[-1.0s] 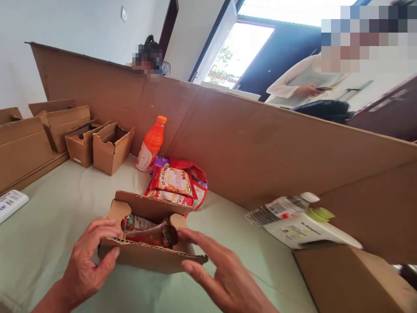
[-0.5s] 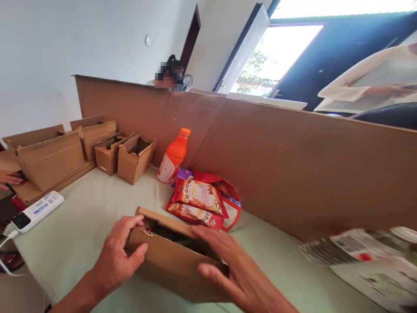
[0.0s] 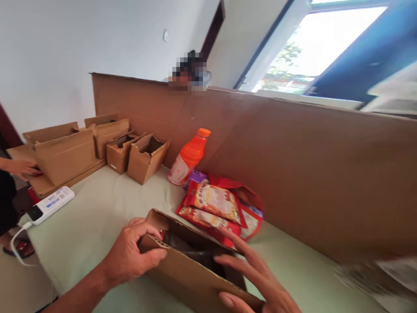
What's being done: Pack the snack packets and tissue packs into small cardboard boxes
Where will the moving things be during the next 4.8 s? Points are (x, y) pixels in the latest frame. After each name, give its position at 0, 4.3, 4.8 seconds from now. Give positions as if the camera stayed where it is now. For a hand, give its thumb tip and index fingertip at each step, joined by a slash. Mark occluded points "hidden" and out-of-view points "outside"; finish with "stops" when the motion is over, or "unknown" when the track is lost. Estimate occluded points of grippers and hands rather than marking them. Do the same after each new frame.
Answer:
small cardboard box: (195, 271) outside outside
small cardboard box: (147, 159) (146, 224) (166, 237)
red snack packet with cream center: (215, 201) (215, 201) (203, 194)
left hand: (158, 249)/(159, 244) (121, 237)/(119, 195) (130, 252)/(129, 203)
right hand: (219, 285)/(211, 257) (204, 258)/(178, 245) (217, 196)/(210, 188)

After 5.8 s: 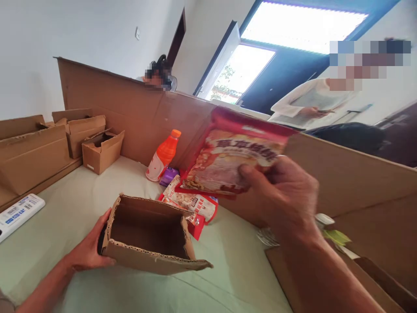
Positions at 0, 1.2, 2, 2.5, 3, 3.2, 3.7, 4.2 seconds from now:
small cardboard box: (150, 237) (148, 237) (141, 234) (239, 278) (297, 261) (294, 263) stops
small cardboard box: (102, 151) (102, 151) (102, 151) (102, 151) (102, 151) (102, 151) (107, 147) (109, 175)
red snack packet with cream center: (233, 156) (145, 238) hidden hidden hidden hidden hidden hidden
left hand: (116, 264)/(112, 208) (118, 258)/(122, 226) (115, 230)/(129, 218) unknown
right hand: (232, 169)/(236, 173) (162, 219)/(152, 202) (163, 268)/(153, 221) outside/(257, 266) (299, 259)/(346, 261) (299, 261)/(335, 259) (175, 267)/(171, 251) unknown

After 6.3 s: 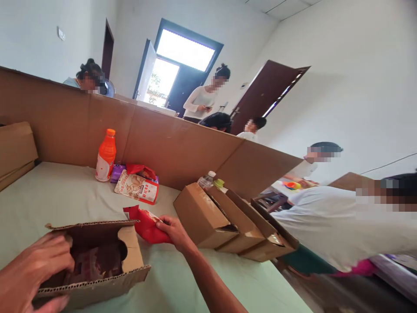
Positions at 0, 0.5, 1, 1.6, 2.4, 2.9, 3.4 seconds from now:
small cardboard box: hidden (81, 281) (74, 265) (77, 272) (82, 275) (87, 275) (93, 273)
red snack packet: (149, 226) (137, 248) (104, 265) (78, 278) (85, 270) (84, 273) (87, 273)
right hand: (153, 221)/(154, 226) (156, 229)/(157, 230) unknown

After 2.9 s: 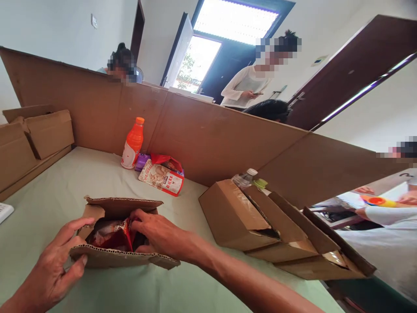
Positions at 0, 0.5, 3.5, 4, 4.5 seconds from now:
small cardboard box: (124, 235) (129, 235) hidden hidden (347, 305)
larger cardboard box: (14, 156) (14, 156) (14, 156) (14, 156) (110, 207)
left hand: (83, 252)/(90, 254) (83, 250)/(90, 254) (98, 230)/(103, 219) unknown
right hand: (137, 251)/(131, 235) (148, 246)/(158, 241) unknown

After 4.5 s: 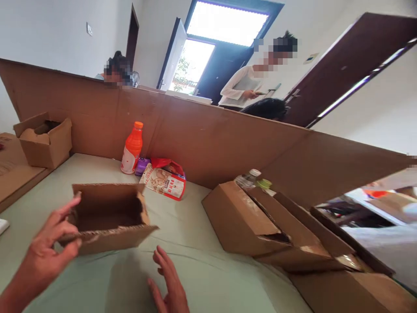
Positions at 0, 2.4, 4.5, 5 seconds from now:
larger cardboard box: (111, 219) (122, 221) stops
white and red snack pouch: (163, 182) (217, 275) hidden hidden
left hand: (76, 235)/(73, 242) (179, 263)/(171, 229) unknown
right hand: (153, 279)/(154, 253) (235, 274)/(214, 269) unknown

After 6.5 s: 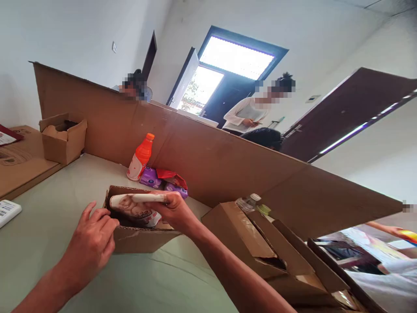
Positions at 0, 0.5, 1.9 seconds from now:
larger cardboard box: (140, 228) (141, 235) (149, 234)
white and red snack pouch: (138, 210) (130, 198) (155, 242)
left hand: (107, 229)/(117, 231) (103, 226)/(114, 233) (119, 237)/(122, 239)
right hand: (144, 204)/(142, 209) (139, 191)/(141, 201) (170, 205)/(162, 199)

